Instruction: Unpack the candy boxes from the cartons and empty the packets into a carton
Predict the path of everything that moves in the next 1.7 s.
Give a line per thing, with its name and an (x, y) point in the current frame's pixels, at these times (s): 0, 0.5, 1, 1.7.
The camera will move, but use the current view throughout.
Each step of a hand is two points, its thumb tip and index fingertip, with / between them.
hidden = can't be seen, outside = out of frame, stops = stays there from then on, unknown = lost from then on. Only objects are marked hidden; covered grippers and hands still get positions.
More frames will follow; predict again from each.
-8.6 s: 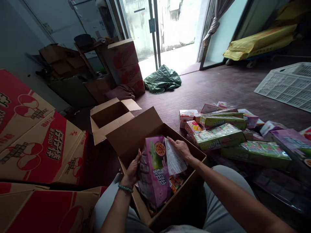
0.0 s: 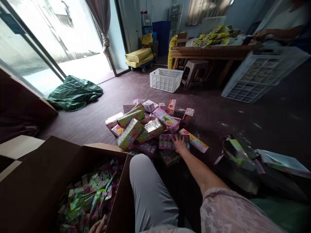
purple passion fruit candy box: (173, 142) (162, 148) (72, 231) outside
right hand: (169, 144)/(169, 138) (167, 158)/(171, 139) (75, 203)/(84, 189) outside

